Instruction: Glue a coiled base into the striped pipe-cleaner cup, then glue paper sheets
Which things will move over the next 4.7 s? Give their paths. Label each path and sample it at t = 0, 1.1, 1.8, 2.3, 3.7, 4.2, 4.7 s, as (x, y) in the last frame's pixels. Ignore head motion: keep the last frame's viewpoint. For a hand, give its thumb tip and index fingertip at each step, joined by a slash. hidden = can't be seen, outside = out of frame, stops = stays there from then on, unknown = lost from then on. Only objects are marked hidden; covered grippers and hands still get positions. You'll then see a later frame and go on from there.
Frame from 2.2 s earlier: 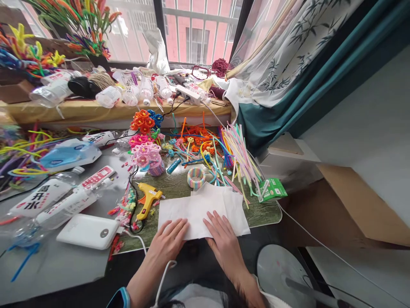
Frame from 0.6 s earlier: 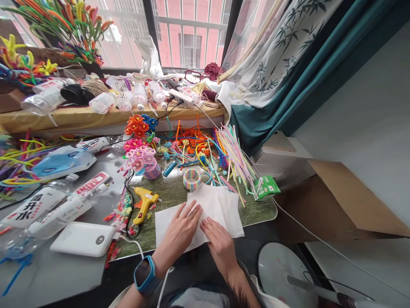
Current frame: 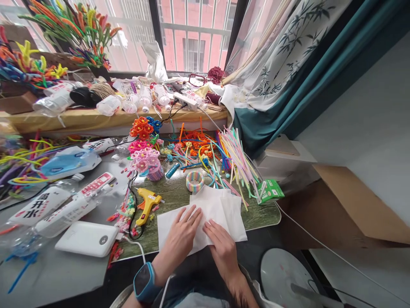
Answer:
white paper sheet: (191, 225) (201, 233) (209, 230) (205, 222) (203, 231) (210, 235) (220, 214)
left hand: (190, 228)/(204, 215) (200, 231)/(208, 226) (199, 217)/(203, 217) (194, 216)/(195, 212) (189, 213)/(191, 223) (196, 233)/(196, 236) (193, 234)/(193, 223)
right hand: (216, 239)/(201, 226) (222, 235)/(206, 223) (228, 243)/(214, 238) (232, 238)/(219, 241) (233, 229)/(212, 219) (233, 211)/(219, 208) (245, 190)/(234, 184)

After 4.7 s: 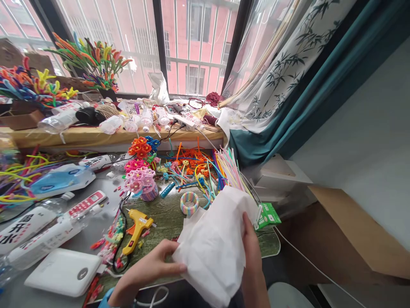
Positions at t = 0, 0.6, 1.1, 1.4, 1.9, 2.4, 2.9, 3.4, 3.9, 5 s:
white paper sheet: (216, 244) (222, 180) (217, 187) (217, 188) (217, 188) (216, 190) (214, 193) (253, 225) (229, 227) (231, 247)
white paper sheet: hidden (208, 238) (208, 238) (208, 238) (207, 241) (209, 242) (196, 248) (184, 253) (181, 247) (171, 249)
left hand: (185, 270)/(186, 254) (189, 174)/(187, 178) (187, 176)/(187, 169) (185, 209)/(190, 206) (195, 256)/(199, 245) (197, 249)/(197, 253) (168, 260)/(172, 258) (160, 267)/(164, 266) (182, 282)/(192, 251) (173, 267)/(196, 245)
right hand: (241, 216)/(231, 208) (249, 180)/(257, 172) (249, 185)/(256, 172) (235, 218)/(234, 204) (208, 249)/(208, 233) (232, 188)/(232, 194) (238, 178)/(236, 180) (272, 243)/(264, 230) (256, 239)/(240, 219) (247, 273)/(254, 252)

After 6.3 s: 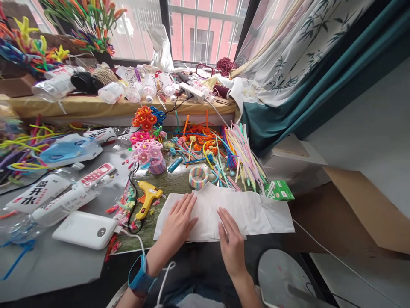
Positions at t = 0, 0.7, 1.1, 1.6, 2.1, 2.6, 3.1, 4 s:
yellow hot glue gun: (149, 196) (149, 196) (149, 196) (149, 196) (149, 195) (150, 190) (167, 208) (181, 201)
left hand: (195, 218)/(198, 199) (191, 223)/(190, 203) (163, 214)/(160, 209) (163, 211)/(161, 211) (148, 208)/(143, 202) (149, 201)/(145, 200) (167, 216)/(161, 224) (183, 208)/(173, 218)
right hand: (220, 226)/(216, 212) (221, 224)/(218, 207) (218, 233)/(201, 214) (218, 233)/(198, 216) (216, 231)/(200, 214) (222, 226)/(219, 208) (215, 222)/(212, 204) (218, 218)/(202, 208)

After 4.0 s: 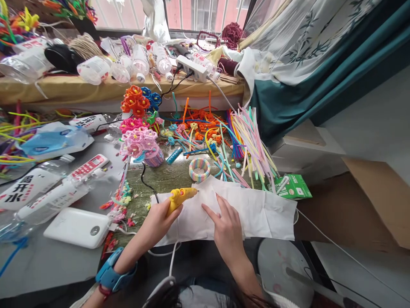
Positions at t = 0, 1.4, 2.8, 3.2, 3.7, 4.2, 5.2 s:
yellow hot glue gun: (180, 198) (181, 207) (181, 232) (183, 239) (163, 208) (161, 192) (158, 195)
left hand: (181, 206)/(171, 217) (181, 218)/(170, 229) (179, 246)/(167, 257) (180, 251)/(171, 263) (157, 223)/(158, 209) (166, 206)/(163, 194) (202, 213)/(198, 224)
right hand: (221, 216)/(203, 205) (221, 217)/(206, 202) (220, 218)/(203, 203) (220, 218)/(203, 204) (221, 218)/(218, 204) (232, 219)/(229, 207) (281, 224)/(287, 227)

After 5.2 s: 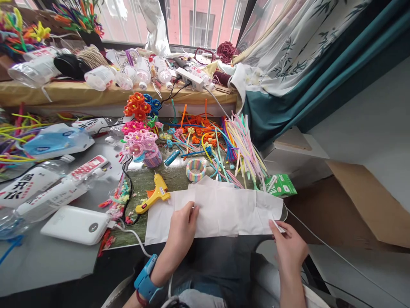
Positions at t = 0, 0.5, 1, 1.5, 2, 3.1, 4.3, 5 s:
white paper sheet: (237, 211) (248, 206) (247, 206) (245, 205) (242, 205) (242, 205) (240, 205) (240, 207)
left hand: (198, 209)/(194, 219) (199, 207)/(199, 218) (198, 206)/(195, 219) (195, 207)/(194, 219) (197, 208)/(196, 218) (197, 209)/(195, 219) (198, 216)/(201, 203) (195, 226)/(201, 215)
right hand: (271, 220)/(278, 223) (296, 210)/(307, 215) (293, 208)/(305, 213) (293, 208)/(306, 213) (287, 205)/(300, 210) (287, 205)/(300, 209) (285, 205)/(295, 209) (284, 206)/(293, 210)

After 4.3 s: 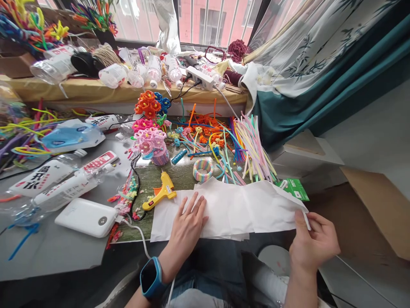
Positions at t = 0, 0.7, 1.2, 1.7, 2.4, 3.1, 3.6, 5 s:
white paper sheet: (247, 209) (247, 211) (245, 213) (246, 214) (242, 220) (243, 214) stops
yellow hot glue gun: (163, 191) (163, 191) (163, 191) (163, 191) (163, 191) (163, 191) (164, 189) (152, 187)
left hand: (204, 216)/(207, 203) (201, 227)/(207, 215) (202, 237)/(206, 229) (198, 239)/(206, 231) (197, 239)/(205, 233) (193, 231)/(196, 231) (160, 196)/(158, 193) (149, 196)/(143, 195)
right hand: (296, 211)/(307, 216) (294, 212)/(304, 217) (292, 213)/(301, 218) (294, 217)/(298, 221) (294, 237)/(294, 228) (200, 214)/(195, 196) (196, 214)/(196, 194) (276, 231)/(278, 236)

